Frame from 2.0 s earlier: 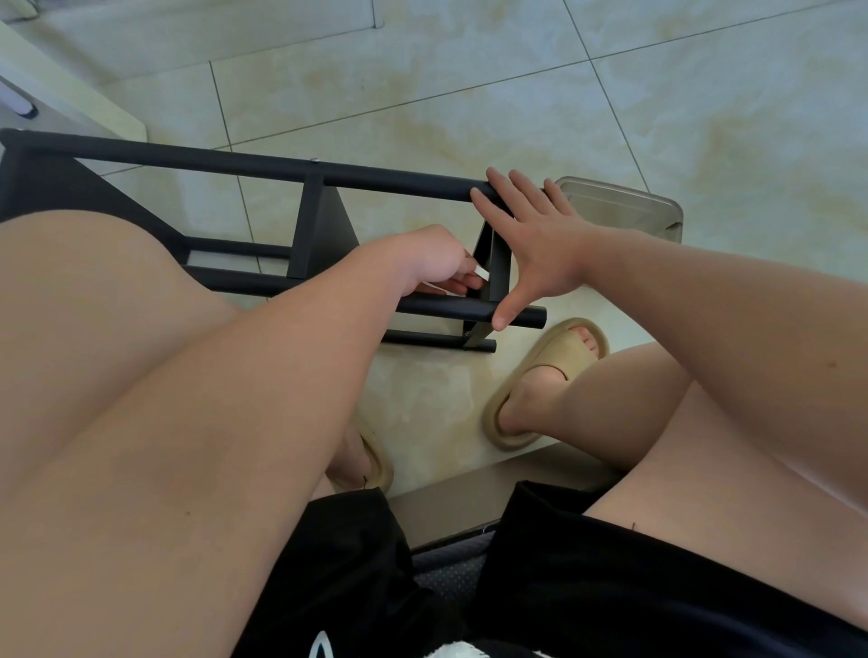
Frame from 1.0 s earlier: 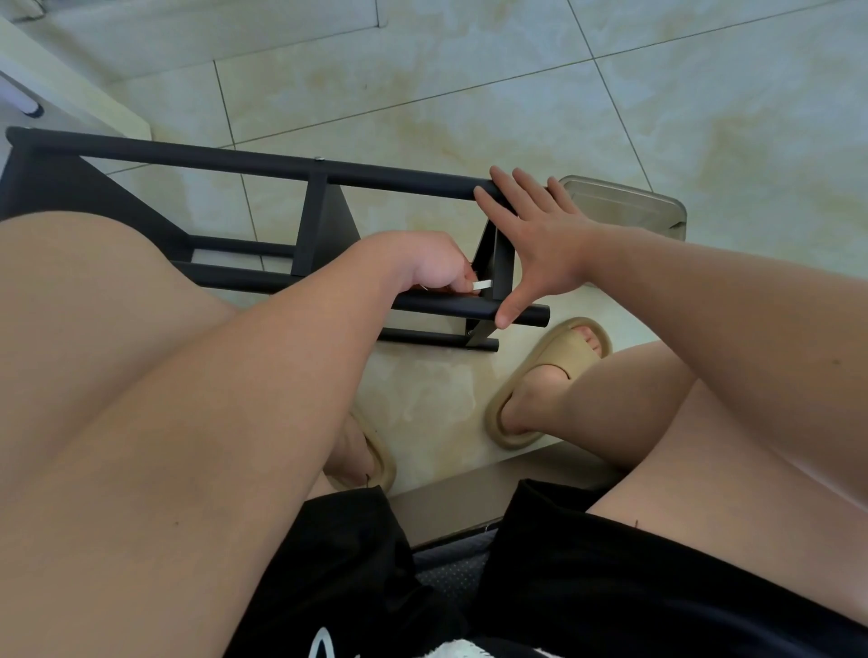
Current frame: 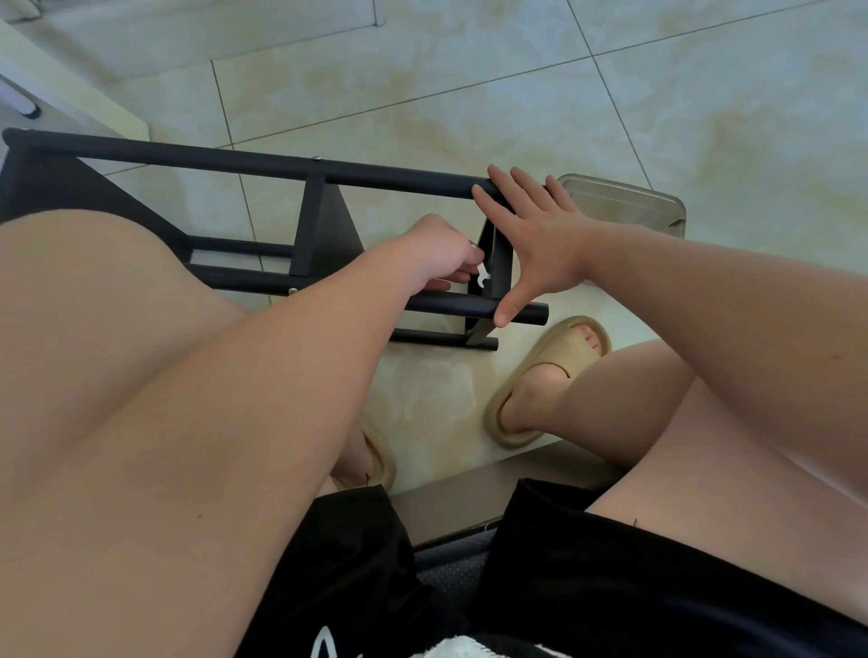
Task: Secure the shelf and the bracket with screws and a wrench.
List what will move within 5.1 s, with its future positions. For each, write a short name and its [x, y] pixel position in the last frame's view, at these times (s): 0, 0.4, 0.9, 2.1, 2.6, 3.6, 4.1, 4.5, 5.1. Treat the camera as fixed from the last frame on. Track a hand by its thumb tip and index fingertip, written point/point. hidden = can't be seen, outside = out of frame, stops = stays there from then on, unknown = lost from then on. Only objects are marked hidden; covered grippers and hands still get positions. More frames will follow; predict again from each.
small silver wrench: [481, 271] [485, 253] [487, 259] [482, 271] [481, 278] [480, 265] [487, 257] stops
left hand: [477, 254]/[475, 254] [479, 236]/[480, 239] [483, 243]/[482, 247] [472, 263]/[479, 268] [464, 280]/[476, 291] [486, 249]/[481, 253] [481, 244]/[479, 243] [480, 250]/[480, 257] [483, 252]/[486, 259]

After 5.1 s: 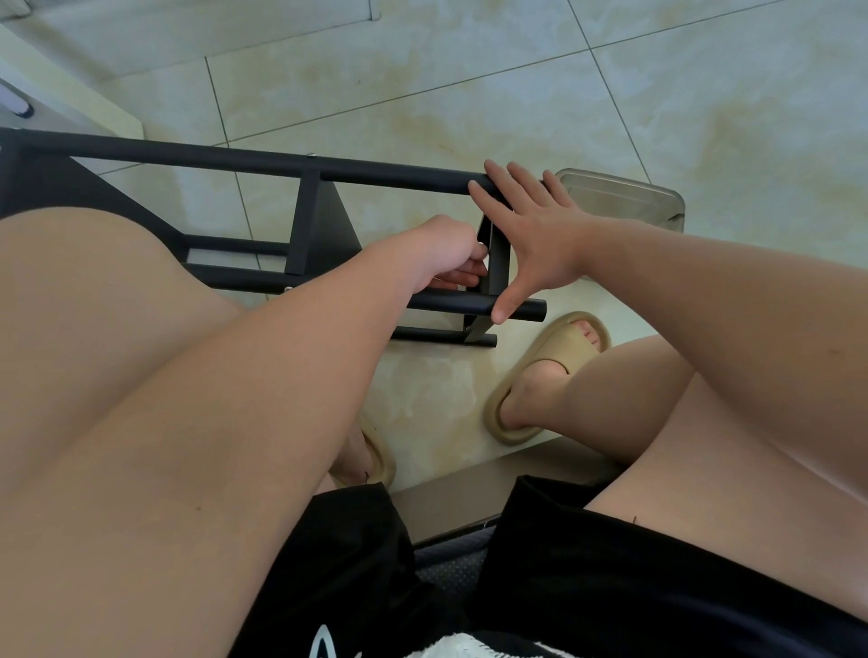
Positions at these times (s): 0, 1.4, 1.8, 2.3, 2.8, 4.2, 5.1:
small silver wrench: [484, 259] [483, 261] [480, 269] [479, 277] [476, 276] [485, 249] [485, 259]
left hand: [480, 248]/[483, 255] [472, 248]/[479, 255] [468, 258]/[475, 268] [465, 281]/[465, 291] [460, 272]/[457, 280] [477, 235]/[480, 240] [477, 247]/[482, 253]

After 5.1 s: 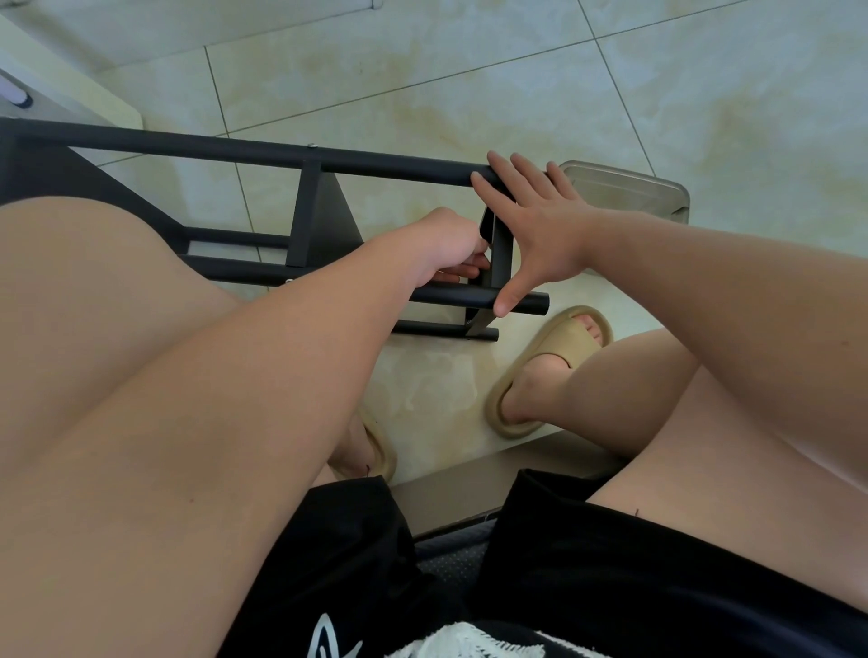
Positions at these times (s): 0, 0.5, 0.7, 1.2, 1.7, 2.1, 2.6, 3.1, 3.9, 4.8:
black metal shelf rack: [319, 222] [319, 222] [319, 222] [319, 222] [319, 222] [319, 222] [319, 222] [317, 216] [281, 217] [337, 91]
small silver wrench: [487, 252] [485, 255] [484, 257] [482, 262] [481, 271] [483, 274] [482, 265] [451, 226] hidden hidden
left hand: [480, 240]/[485, 246] [475, 246]/[481, 253] [475, 247]/[479, 255] [468, 258]/[477, 267] [464, 278]/[475, 284] [465, 283]/[475, 283] [468, 262]/[474, 268] [454, 202]/[455, 211] [421, 164]/[420, 172] [417, 104]/[412, 102]
right hand: [485, 317]/[476, 172] [486, 316]/[476, 172] [486, 316]/[476, 172] [486, 316]/[476, 172] [486, 316]/[476, 172] [486, 316]/[475, 171] [486, 315]/[476, 171] [471, 255]/[475, 157] [489, 223]/[510, 185] [474, 162]/[487, 88]

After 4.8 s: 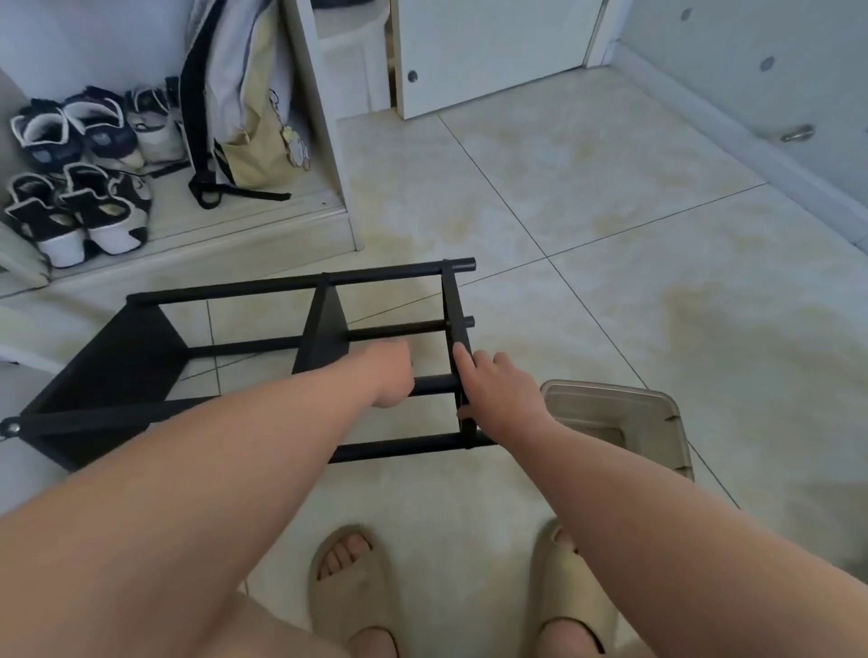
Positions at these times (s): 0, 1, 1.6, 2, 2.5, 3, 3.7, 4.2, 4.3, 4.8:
black metal shelf rack: [320, 355] [293, 377] stops
small silver wrench: hidden [404, 426] [417, 401] [419, 395] [424, 406] [419, 400] [414, 401] [410, 407] [409, 408] [407, 416]
left hand: [396, 368]/[392, 361] [411, 421]/[410, 423] [423, 408]/[417, 405] [423, 400]/[423, 394] [422, 395]/[425, 398] [418, 396]/[418, 397] [411, 396]/[410, 402] [404, 404]/[403, 407] [402, 406]/[402, 409] [399, 422]/[401, 424]
right hand: [458, 408]/[462, 344] [434, 455]/[425, 349] [421, 444]/[412, 354] [417, 442]/[410, 354] [419, 442]/[410, 353] [416, 441]/[409, 355] [411, 443]/[405, 356] stops

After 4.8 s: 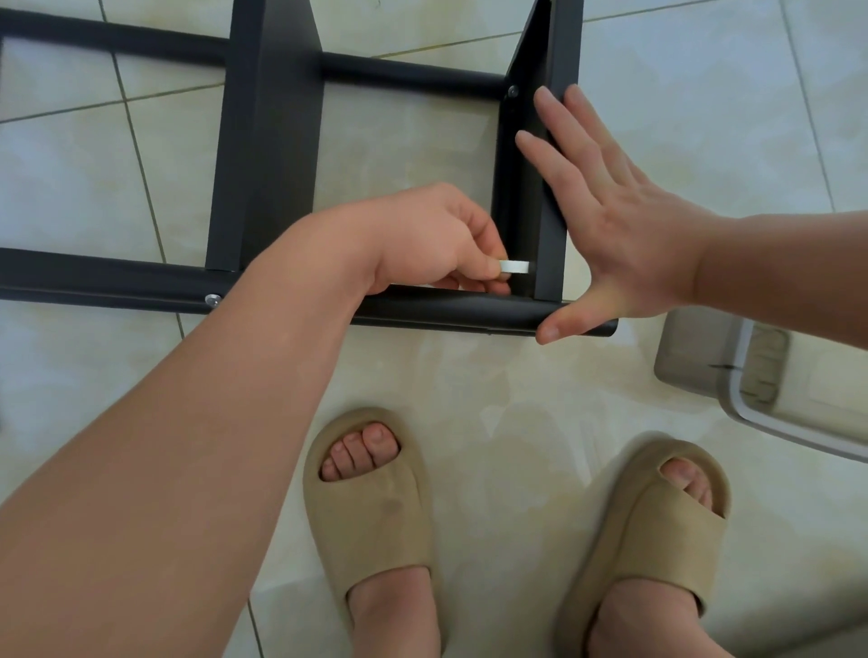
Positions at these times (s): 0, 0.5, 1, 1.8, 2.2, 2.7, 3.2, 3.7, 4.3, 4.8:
small silver wrench: [513, 267] [504, 265] [517, 235] [519, 238] [517, 241] [514, 251] [506, 261] [499, 269] [497, 286] [493, 283]
left hand: [491, 276]/[500, 283] [494, 271]/[496, 264] [514, 213]/[514, 216] [518, 221]/[518, 231] [522, 227]/[521, 235] [512, 233]/[517, 251] [497, 243]/[506, 262] [484, 257]/[493, 273] [478, 290]/[488, 301] [474, 286]/[484, 285]
right hand: [520, 326]/[522, 134] [520, 327]/[519, 136] [522, 320]/[520, 135] [516, 338]/[534, 139] [510, 340]/[531, 142] [507, 340]/[525, 145] [501, 341]/[519, 147] stops

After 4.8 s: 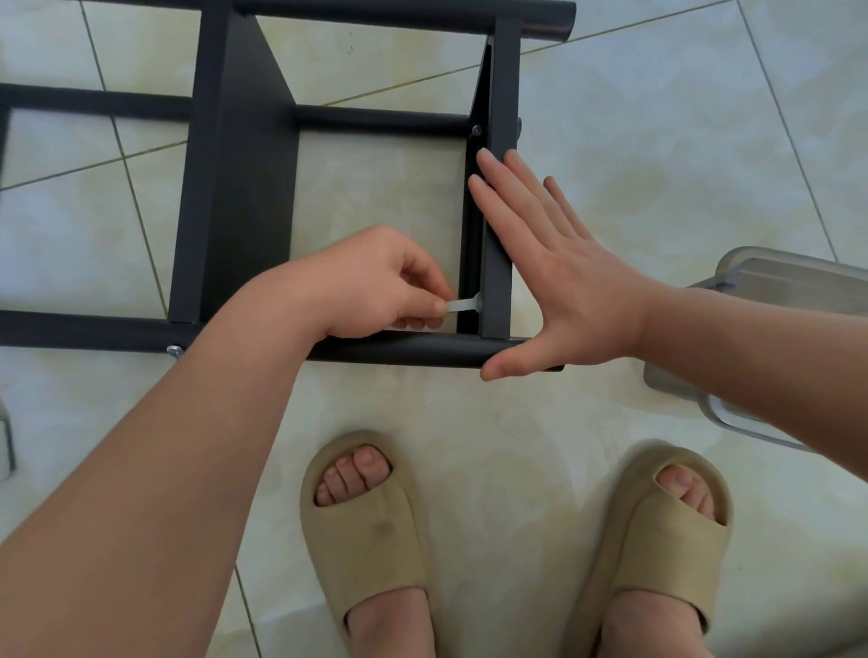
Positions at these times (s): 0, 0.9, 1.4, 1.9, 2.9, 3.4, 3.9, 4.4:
small silver wrench: [462, 305] [471, 256] [472, 249] [473, 263] [472, 278] [470, 282] [463, 291] [460, 302]
left hand: [445, 310]/[454, 309] [476, 248]/[480, 248] [469, 234]/[480, 240] [468, 241]/[471, 255] [470, 259]/[472, 270] [468, 265]/[471, 272] [454, 279]/[458, 287] [442, 299]/[446, 307]

